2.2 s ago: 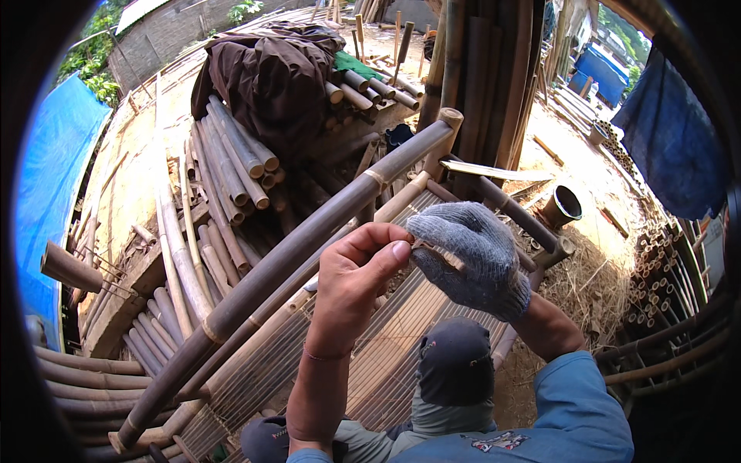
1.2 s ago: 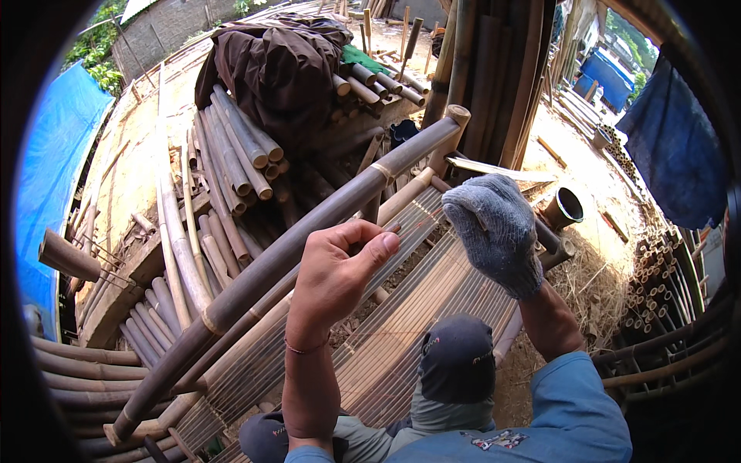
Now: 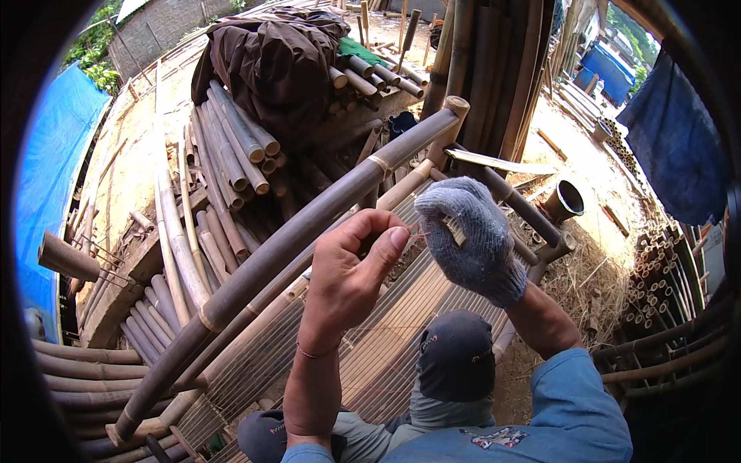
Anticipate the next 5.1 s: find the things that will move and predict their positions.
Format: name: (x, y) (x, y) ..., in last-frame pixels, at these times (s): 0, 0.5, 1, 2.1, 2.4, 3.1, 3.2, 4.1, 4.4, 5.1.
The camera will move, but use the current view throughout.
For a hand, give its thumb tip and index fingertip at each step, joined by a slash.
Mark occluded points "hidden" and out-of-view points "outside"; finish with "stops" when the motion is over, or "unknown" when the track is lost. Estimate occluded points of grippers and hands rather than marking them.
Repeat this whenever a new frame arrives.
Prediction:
thin reddish-brown binding cord: (417, 229) (424, 223) (496, 238) hidden hidden hidden hidden hidden hidden hidden
left hand: (405, 233)/(404, 232) (400, 235)/(396, 234) (423, 272)/(423, 279) (351, 336)/(339, 336) (353, 328)/(344, 335) (356, 331)/(342, 331) (355, 330)/(340, 330) (412, 283)/(400, 273) (411, 284)/(396, 278) (441, 262)/(421, 254)
right hand: (424, 225)/(426, 203) (447, 205)/(452, 197) (643, 192)/(621, 170) (420, 249)/(424, 248) (426, 240)/(423, 231) (431, 242)/(430, 229) (442, 256)/(445, 239) (471, 251)/(474, 234) (442, 225)/(445, 227) (446, 270)/(449, 269)

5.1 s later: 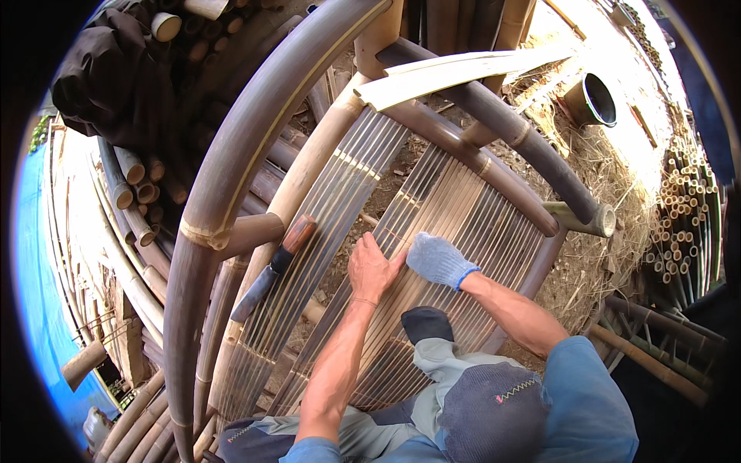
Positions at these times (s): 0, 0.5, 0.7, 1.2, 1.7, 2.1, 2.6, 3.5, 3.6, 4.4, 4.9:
thin reddish-brown binding cord: (403, 252) (390, 217) (374, 228) (372, 233) (484, 215) (479, 219) (398, 228) (387, 211) (385, 212) hidden hidden
left hand: (403, 251)/(372, 240) (367, 227)/(368, 237) (371, 226)/(372, 234) (370, 234)/(378, 237) (365, 225)/(371, 227) (378, 247)/(367, 229) (388, 249)/(382, 235) (381, 237)/(384, 242) (380, 236)/(384, 242) (381, 247)/(373, 238) (327, 363)/(326, 356)
right hand: (411, 261)/(416, 255) (434, 149)/(438, 155) (386, 211)/(389, 211) (379, 231)/(372, 220) (656, 205)/(650, 196) (656, 169)/(660, 151) (411, 228)/(414, 222) (405, 196)/(413, 211) (406, 187)/(413, 204) (458, 213)/(467, 223) (485, 264)/(480, 232)

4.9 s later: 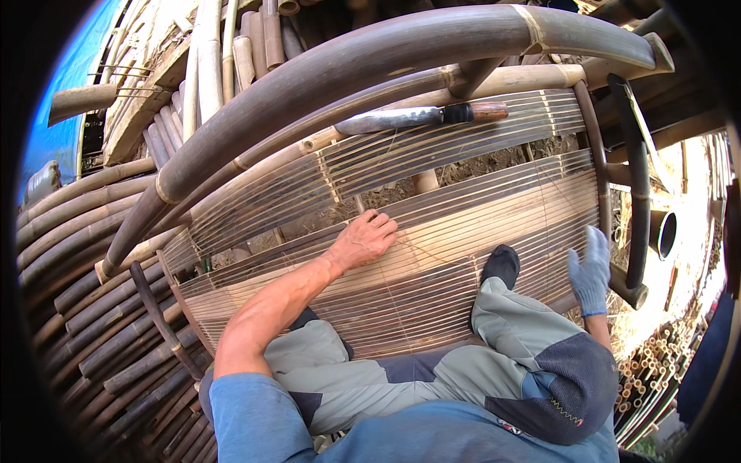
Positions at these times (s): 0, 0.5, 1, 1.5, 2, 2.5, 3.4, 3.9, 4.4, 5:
thin reddish-brown binding cord: (415, 247) (390, 166) (376, 205) (368, 204) (372, 250) (393, 241) (369, 208) (370, 239) hidden hidden
left hand: (384, 240)/(390, 234) (381, 184)/(381, 181) (352, 209)/(355, 210) (355, 207)/(358, 209) (348, 218)/(357, 220) (357, 212)/(357, 221) (364, 219)/(365, 220) (366, 218)/(367, 229) (326, 240)/(332, 228) (298, 267)/(303, 261)
right hand: (574, 253)/(592, 228) (496, 188)/(493, 185) (398, 191)/(406, 192) (377, 206)/(386, 203) (449, 300)/(441, 302) (626, 380)/(629, 380) (389, 185)/(389, 196) (372, 268)/(380, 268) (468, 217)/(462, 226) (356, 258)/(360, 244)

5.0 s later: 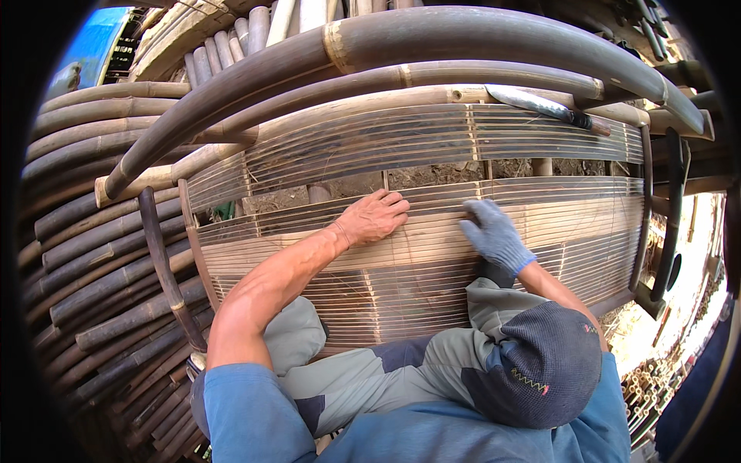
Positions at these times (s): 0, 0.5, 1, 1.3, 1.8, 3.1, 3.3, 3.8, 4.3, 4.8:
thin reddish-brown binding cord: (408, 231) (419, 222) (424, 238) (392, 271) (435, 242) (386, 224) (427, 242) (434, 238) (393, 218) (407, 197)
left hand: (392, 224)/(398, 218) (411, 223)/(416, 218) (424, 256)/(409, 253) (385, 268)/(366, 257) (409, 242)/(398, 231) (370, 204)/(379, 208) (381, 180)/(386, 179) (384, 194)/(378, 205) (384, 200)/(381, 203) (385, 200)/(385, 210)
right hand: (472, 223)/(476, 210) (425, 225)/(428, 219) (479, 233)/(462, 231) (408, 285)/(419, 298) (506, 256)/(495, 259) (401, 249)/(401, 246) (544, 356)/(529, 365) (564, 369)/(579, 362) (398, 227)/(406, 242) (425, 187)/(443, 204)

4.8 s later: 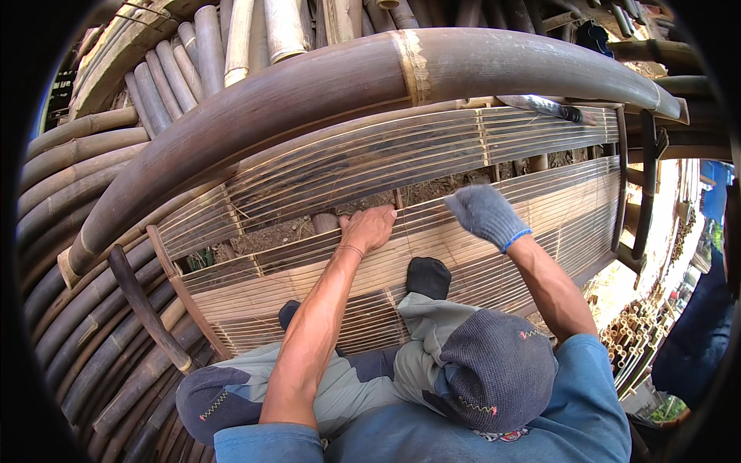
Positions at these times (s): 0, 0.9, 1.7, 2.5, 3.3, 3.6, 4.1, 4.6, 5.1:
thin reddish-brown binding cord: hidden hidden (305, 289) (282, 290) (290, 268) (253, 291) (261, 235) (249, 241) (243, 239)
left hand: (392, 212)/(389, 220) (299, 270)/(303, 255) (295, 302)/(292, 287) (283, 288)/(281, 284) (266, 270)/(265, 260) (240, 292)/(240, 282) (227, 247)/(232, 252) (236, 250)/(240, 259) (234, 246)/(236, 245)
right hand: (447, 201)/(460, 214) (495, 204)/(486, 217) (337, 281)/(329, 259) (286, 299)/(293, 299) (356, 274)/(375, 260) (247, 323)/(241, 260) (325, 190)/(341, 181) (258, 240)/(267, 237) (252, 251)/(262, 238)

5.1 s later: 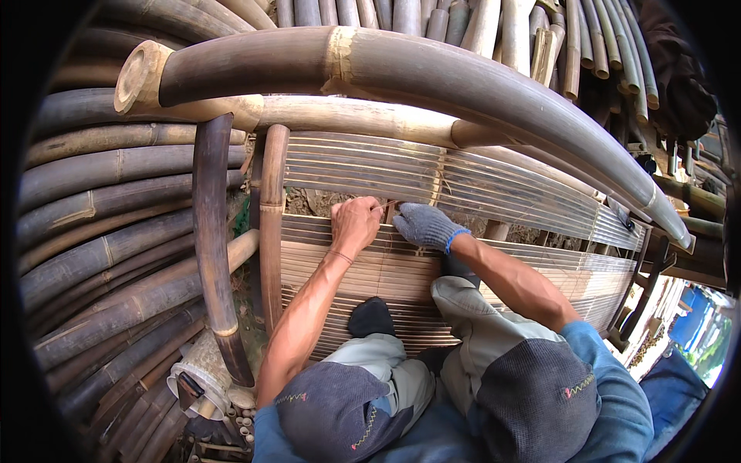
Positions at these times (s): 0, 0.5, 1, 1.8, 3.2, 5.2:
thin reddish-brown binding cord: (389, 208) (428, 251) (475, 271) (542, 269) (476, 243) (387, 245)
left hand: (381, 211)/(376, 210) (368, 217)/(364, 209) (450, 273)/(446, 265) (482, 256)/(470, 256) (379, 328)/(377, 320) (386, 225)/(382, 234)
right hand: (395, 225)/(403, 217) (504, 301)/(498, 304) (633, 343)/(623, 350) (637, 333)/(636, 326) (644, 300)/(639, 295) (398, 269)/(407, 272)

